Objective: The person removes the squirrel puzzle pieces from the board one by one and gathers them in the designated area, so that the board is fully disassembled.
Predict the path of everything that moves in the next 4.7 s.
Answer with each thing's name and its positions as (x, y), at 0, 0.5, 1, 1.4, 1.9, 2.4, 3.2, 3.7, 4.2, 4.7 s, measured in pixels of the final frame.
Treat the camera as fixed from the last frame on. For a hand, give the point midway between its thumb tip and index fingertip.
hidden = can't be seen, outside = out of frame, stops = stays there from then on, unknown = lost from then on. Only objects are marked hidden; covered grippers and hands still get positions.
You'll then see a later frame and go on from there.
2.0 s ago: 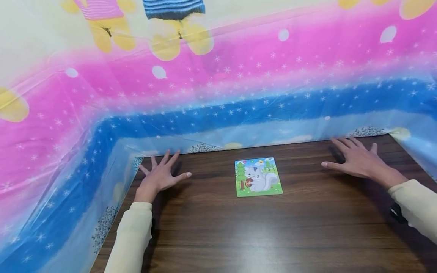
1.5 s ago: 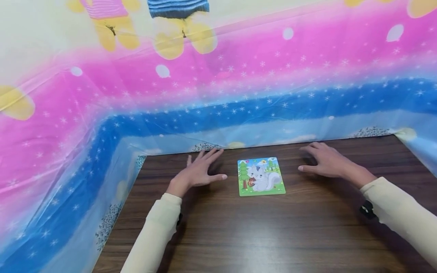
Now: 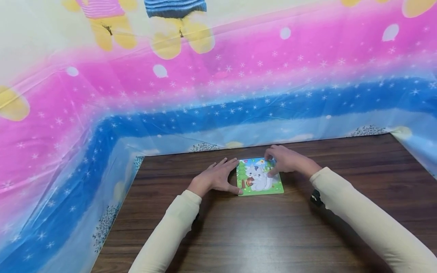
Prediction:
green tree corner puzzle piece with yellow spot: (270, 164) (270, 164) (270, 164) (270, 164) (270, 164) (269, 163) (268, 163) (294, 158) (318, 161) (316, 162)
right hand: (259, 166) (260, 166) (260, 165) (259, 165) (260, 163) (263, 162) (263, 161) (287, 157) (308, 159) (307, 160)

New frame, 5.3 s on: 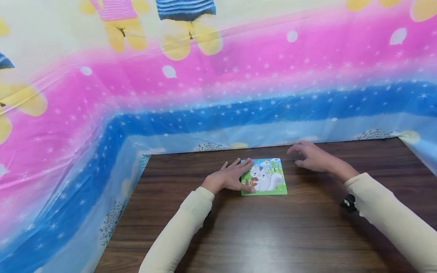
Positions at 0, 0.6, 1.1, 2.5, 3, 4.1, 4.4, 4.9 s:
right hand: (283, 157) (258, 166) (256, 166) (257, 163) (258, 162) stops

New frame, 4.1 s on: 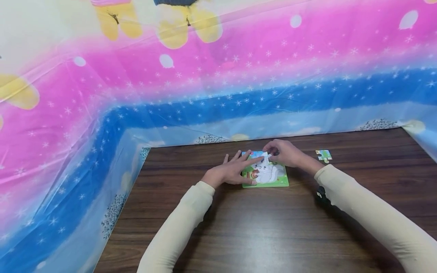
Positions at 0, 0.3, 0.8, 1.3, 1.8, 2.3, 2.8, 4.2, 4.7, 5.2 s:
blue sky edge puzzle piece: (262, 155) (263, 156) (263, 156) (283, 150) (304, 155) stops
green treetop corner puzzle piece with red logo: hidden hidden hidden hidden hidden hidden (250, 158) (244, 165) stops
right hand: (260, 154) (260, 154) (261, 153) (280, 147) (300, 151) (301, 153) (300, 152) (240, 165) stops

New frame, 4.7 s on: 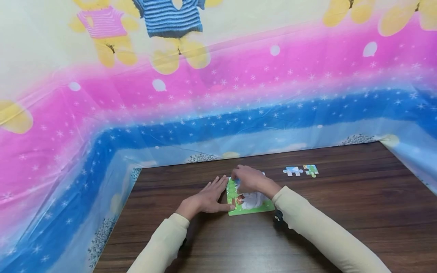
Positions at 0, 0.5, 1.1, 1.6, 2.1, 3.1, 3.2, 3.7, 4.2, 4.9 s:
green treetop corner puzzle piece with red logo: (235, 181) (235, 181) (233, 181) (240, 174) (271, 169) (276, 171) stops
right hand: (229, 184) (229, 183) (228, 180) (236, 172) (265, 167) (270, 170) (270, 169) (255, 182) (251, 189) (252, 188)

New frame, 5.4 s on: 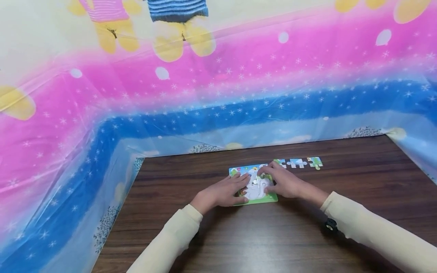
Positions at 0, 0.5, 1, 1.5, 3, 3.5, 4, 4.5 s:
white and green squirrel tail puzzle piece: (265, 182) (264, 180) (273, 177) (316, 176) (321, 178) stops
right hand: (255, 180) (255, 178) (267, 173) (307, 173) (263, 177) (245, 183) stops

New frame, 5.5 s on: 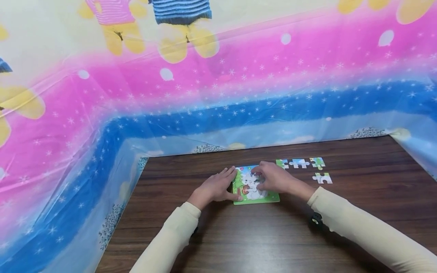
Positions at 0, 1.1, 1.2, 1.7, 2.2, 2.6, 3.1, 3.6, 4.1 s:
white squirrel face puzzle piece: (253, 181) (254, 181) (254, 181) (255, 181) (258, 178) (295, 179) (303, 181) stops
right hand: (248, 179) (249, 179) (249, 178) (249, 178) (254, 175) (286, 174) (290, 172) (256, 178) (239, 181)

